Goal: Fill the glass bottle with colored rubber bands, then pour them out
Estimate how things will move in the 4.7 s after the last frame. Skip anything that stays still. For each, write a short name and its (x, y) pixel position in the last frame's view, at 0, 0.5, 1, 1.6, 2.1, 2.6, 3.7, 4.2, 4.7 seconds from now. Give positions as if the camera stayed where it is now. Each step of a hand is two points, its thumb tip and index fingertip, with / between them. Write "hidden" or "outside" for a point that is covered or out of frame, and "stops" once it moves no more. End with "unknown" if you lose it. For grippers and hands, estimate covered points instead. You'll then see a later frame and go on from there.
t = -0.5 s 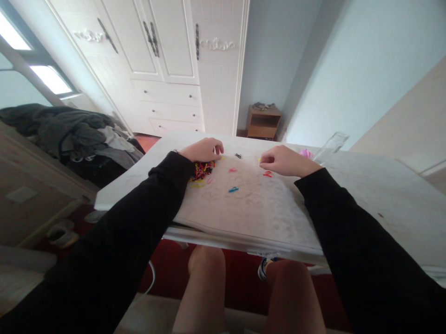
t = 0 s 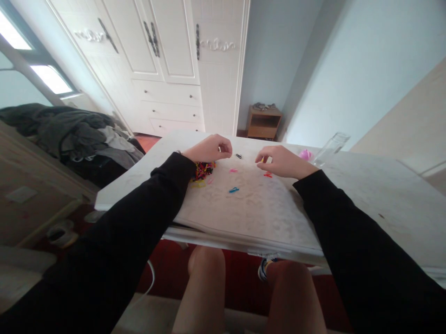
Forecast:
yellow rubber band: (229, 159) (236, 160) (237, 160) (262, 159) (264, 160) (264, 160) hidden hidden hidden
yellow rubber band: hidden hidden hidden hidden hidden hidden (238, 160) (248, 153) (263, 160)
left hand: (229, 156)/(229, 157) (236, 160)/(233, 157) (236, 160)/(234, 156) (216, 159)/(219, 162) (213, 161)/(215, 162) (213, 163)/(212, 164) (235, 161)/(236, 159) stops
right hand: (260, 165)/(257, 167) (246, 173)/(236, 165) (244, 168)/(238, 164) (263, 158)/(267, 165) (264, 155)/(264, 160) (263, 155)/(264, 161) (236, 166)/(240, 167) (253, 154)/(253, 159) (266, 159)/(266, 158)

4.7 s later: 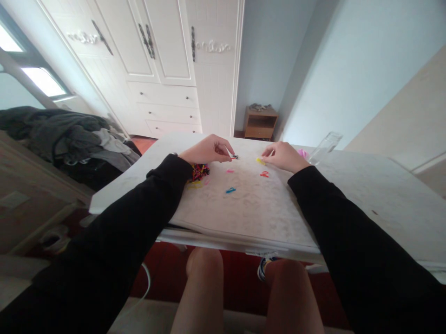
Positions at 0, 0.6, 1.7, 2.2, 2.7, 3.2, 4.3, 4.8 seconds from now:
red rubber band: (233, 159) (234, 164) (262, 174) (265, 178) (265, 178) (265, 178) hidden hidden
black rubber band: hidden hidden hidden hidden hidden (211, 173) (231, 166) (232, 165)
left hand: (233, 163)/(233, 157) (236, 167)/(236, 161) (232, 160)/(233, 155) (223, 166)/(221, 166) (207, 180)/(209, 177) (212, 176)/(209, 175) (231, 171)/(229, 166) (232, 170)/(229, 165)
right hand: (263, 159)/(262, 159) (237, 165)/(235, 167) (265, 178)/(261, 175) (262, 175)/(260, 174) (261, 170)/(258, 171) (260, 170)/(258, 172) (234, 170)/(236, 173) (232, 168)/(235, 172)

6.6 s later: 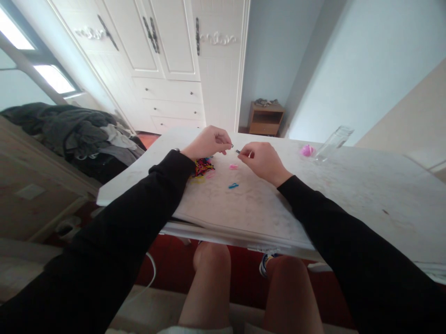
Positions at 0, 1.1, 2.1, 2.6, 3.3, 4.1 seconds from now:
left hand: (234, 149)/(229, 148) (233, 150)/(235, 147) (220, 156)/(220, 158) (213, 169)/(210, 167) (230, 164)/(224, 158) (232, 166)/(231, 158)
right hand: (241, 156)/(241, 160) (244, 143)/(247, 150) (245, 144)/(248, 154) (243, 145)/(247, 155) (242, 148)/(245, 158) (237, 156)/(235, 159)

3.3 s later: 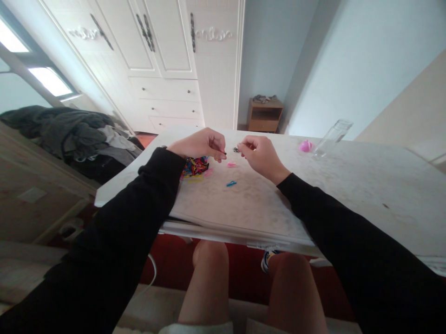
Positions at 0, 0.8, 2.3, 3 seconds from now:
red rubber band: (224, 154) (230, 153) (232, 157) (247, 158)
left hand: (227, 161)/(221, 156) (230, 163)/(228, 156) stops
right hand: (239, 146)/(243, 155) (235, 154)/(232, 156) (233, 158)/(232, 160) (251, 158)/(253, 160)

